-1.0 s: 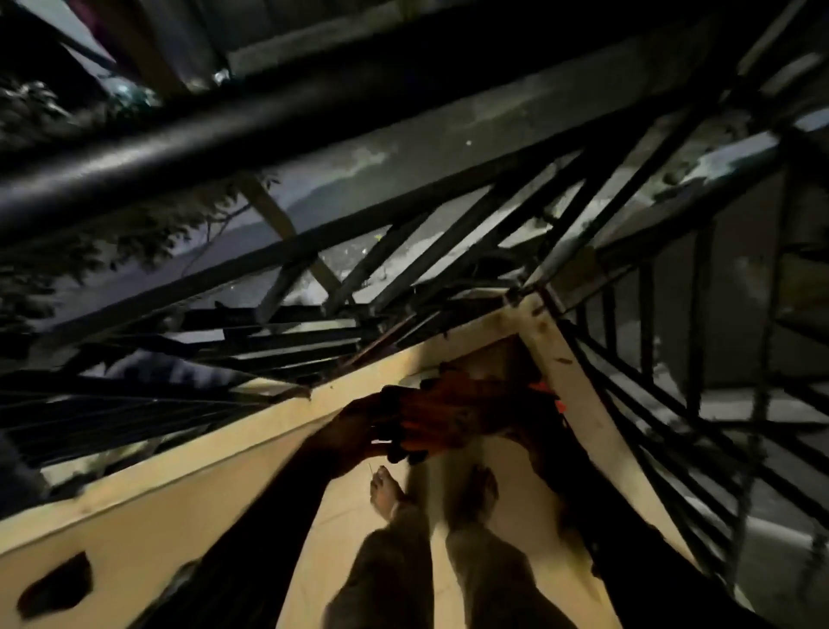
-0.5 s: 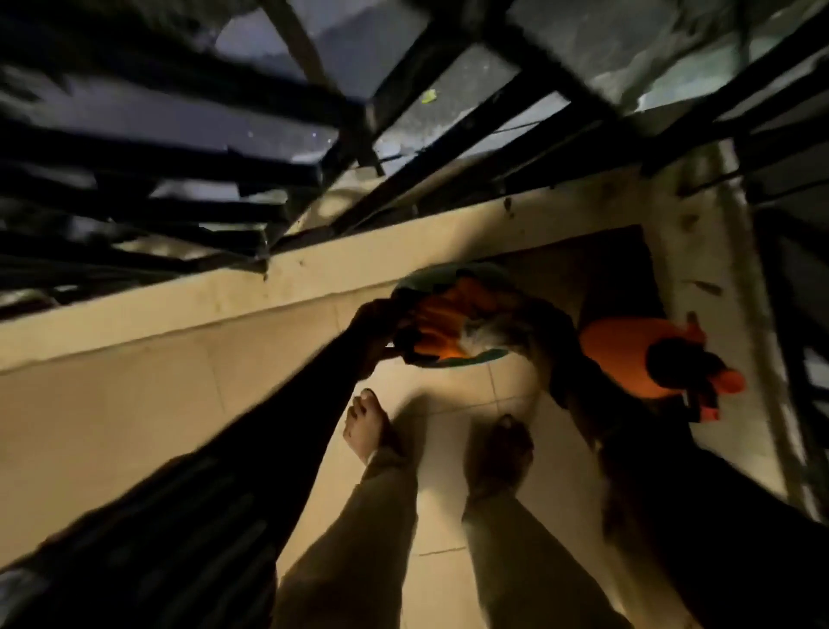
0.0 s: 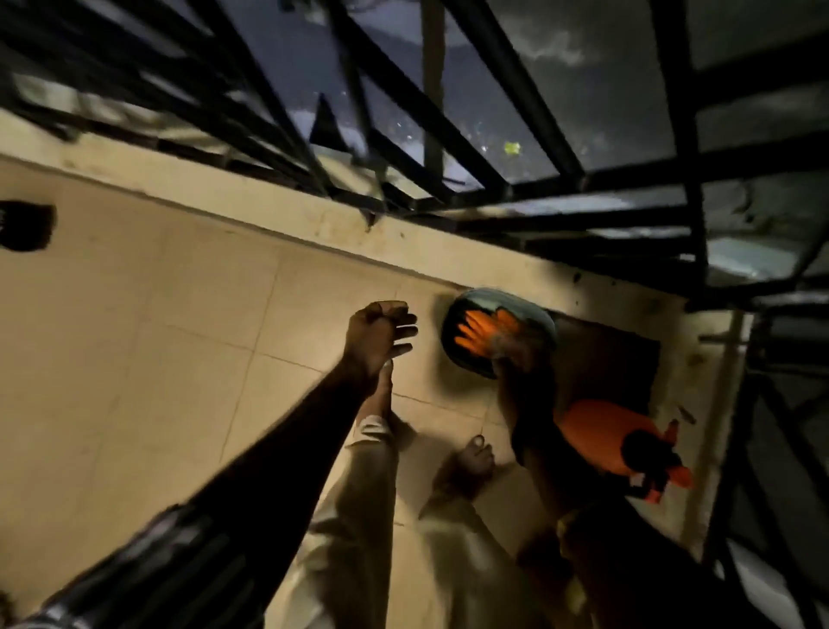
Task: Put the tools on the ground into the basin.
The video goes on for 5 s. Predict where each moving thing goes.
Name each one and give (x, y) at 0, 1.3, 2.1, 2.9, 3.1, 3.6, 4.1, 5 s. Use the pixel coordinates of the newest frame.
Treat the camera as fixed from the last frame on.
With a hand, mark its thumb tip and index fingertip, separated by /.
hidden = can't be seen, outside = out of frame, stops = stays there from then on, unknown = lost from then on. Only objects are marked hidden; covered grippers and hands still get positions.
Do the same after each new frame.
orange and grey work gloves: (495, 336) hidden hidden hidden hidden hidden hidden outside
small black plastic pot: (25, 226) (25, 226) (24, 231) outside outside outside outside outside
left hand: (396, 320)/(410, 311) outside outside outside outside outside outside outside
right hand: (509, 327)/(501, 325) outside outside outside outside unknown

